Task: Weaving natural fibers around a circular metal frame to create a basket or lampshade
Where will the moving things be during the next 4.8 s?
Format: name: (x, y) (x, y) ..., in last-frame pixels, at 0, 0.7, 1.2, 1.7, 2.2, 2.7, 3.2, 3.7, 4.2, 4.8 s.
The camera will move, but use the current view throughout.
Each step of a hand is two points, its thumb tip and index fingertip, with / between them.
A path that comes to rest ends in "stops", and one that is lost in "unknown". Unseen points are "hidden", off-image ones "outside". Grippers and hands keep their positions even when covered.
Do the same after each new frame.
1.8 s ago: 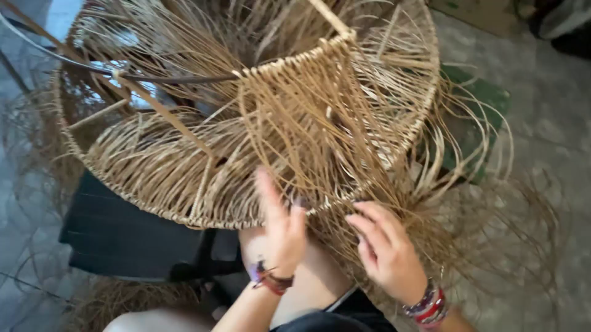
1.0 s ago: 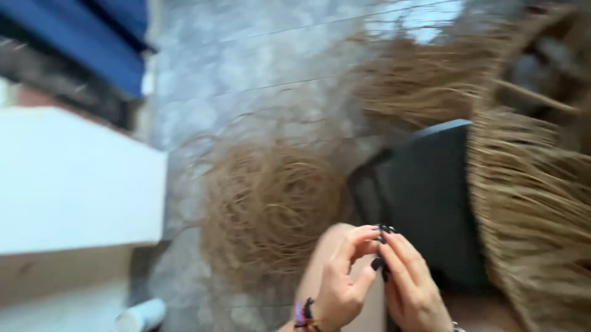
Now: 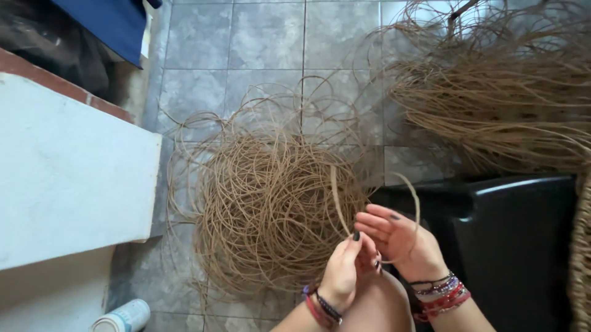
long tan fiber strand: (369, 258) outside outside outside outside outside outside outside outside outside
left hand: (359, 235)/(371, 252) outside outside outside outside outside outside outside outside outside
right hand: (400, 220)/(369, 209) outside outside outside outside outside outside outside outside outside

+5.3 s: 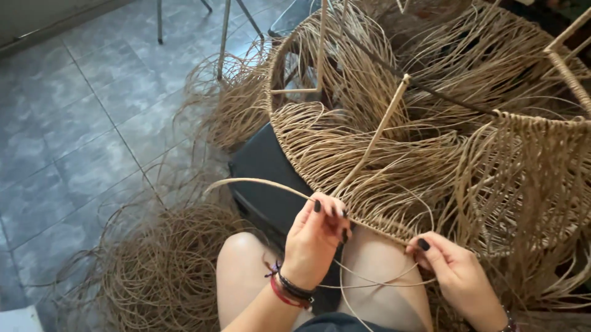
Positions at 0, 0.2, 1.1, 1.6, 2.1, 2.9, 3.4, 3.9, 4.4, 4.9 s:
long tan fiber strand: (369, 279) (405, 243) (417, 210) (436, 208) (456, 231) (448, 226) (450, 222) (442, 225) (442, 218) (442, 218)
left hand: (322, 205)/(328, 218) (412, 254)/(421, 274) (400, 195)/(415, 190) (381, 190)/(393, 200) (420, 218)/(429, 233) (390, 231)/(407, 188) (431, 231)/(429, 187) (441, 238)/(440, 210) (454, 225)/(439, 217) (448, 220)/(437, 221)
right hand: (423, 244)/(407, 248) (420, 226)/(397, 218) (429, 223)/(412, 215) (475, 227)/(457, 236) (466, 239)/(457, 244) (497, 246)/(482, 243) (490, 236)/(469, 233) (448, 230)/(453, 241) (442, 233)/(453, 241) (446, 227)/(453, 237)

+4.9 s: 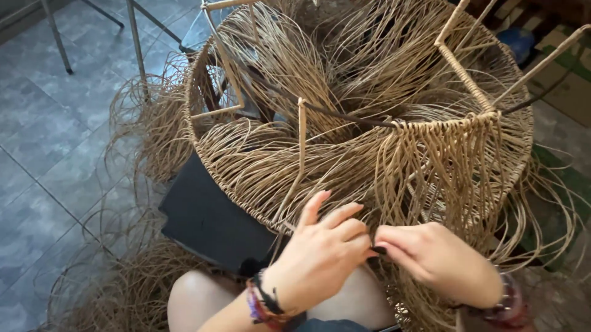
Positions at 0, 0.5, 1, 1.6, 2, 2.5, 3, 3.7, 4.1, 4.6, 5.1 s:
long tan fiber strand: (371, 243) (373, 225) (370, 221) (354, 199) (362, 167) (331, 120) (377, 177) (379, 148) (372, 159) (366, 173) (368, 173)
left hand: (372, 251)/(364, 251) (378, 235)/(374, 211) (377, 230)/(368, 214) (333, 195)/(336, 201) (343, 163)/(346, 138) (350, 157)/(347, 135) (364, 193)/(352, 198) (381, 134)/(376, 128) (368, 193)/(361, 196) (363, 232)/(366, 234) (358, 241)/(354, 242)
right hand: (378, 249)/(389, 256) (378, 227)/(375, 226) (375, 227)/(370, 223) (386, 207)/(370, 207) (392, 173)/(382, 166) (372, 126)/(365, 118) (376, 212)/(365, 202) (388, 181)/(388, 172) (383, 191)/(378, 188) (378, 183)/(373, 176) (385, 178)/(376, 174)

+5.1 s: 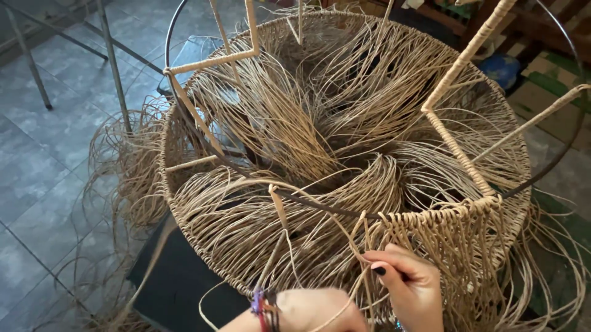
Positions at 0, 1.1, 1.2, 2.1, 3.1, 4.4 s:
left hand: outside (370, 263)/(361, 286) (363, 328)/(364, 324) (368, 272)/(367, 282) (363, 294)/(360, 300) (358, 255)/(358, 246)

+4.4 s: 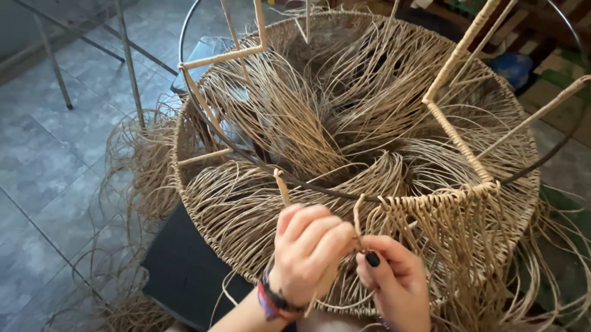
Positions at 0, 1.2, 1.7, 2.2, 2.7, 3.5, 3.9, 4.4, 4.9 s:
long tan fiber strand: (357, 235) (361, 231) (366, 231) (360, 238) (368, 233) (219, 295) stops
left hand: (351, 239)/(352, 232) (314, 109)/(324, 150) (339, 232)/(333, 261) (361, 286)/(366, 290) (359, 203)/(373, 191) (340, 249)/(351, 224) outside/(198, 328) outside outside
right hand: (371, 259)/(361, 244) (362, 257)/(367, 285) (354, 269)/(354, 280) (364, 241)/(353, 219) (363, 257)/(359, 252) (373, 285)/(380, 254) outside outside outside

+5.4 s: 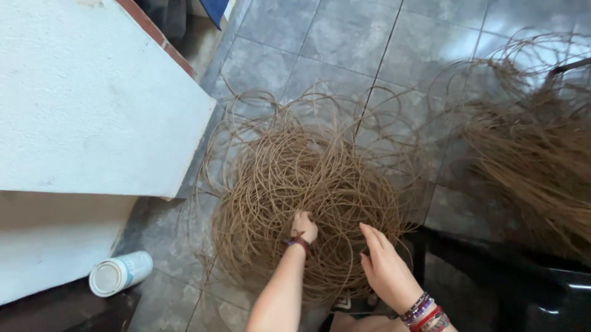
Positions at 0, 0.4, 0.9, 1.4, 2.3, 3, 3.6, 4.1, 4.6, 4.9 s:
long tan fiber strand: hidden (332, 211) (409, 252) outside outside outside outside outside outside outside
left hand: (311, 222)/(312, 212) (342, 224)/(343, 222) (401, 259)/(398, 254) (467, 323)/(498, 283) outside outside outside outside outside outside
right hand: (362, 254)/(361, 222) (372, 245)/(373, 218) (430, 230)/(416, 213) outside outside outside outside unknown

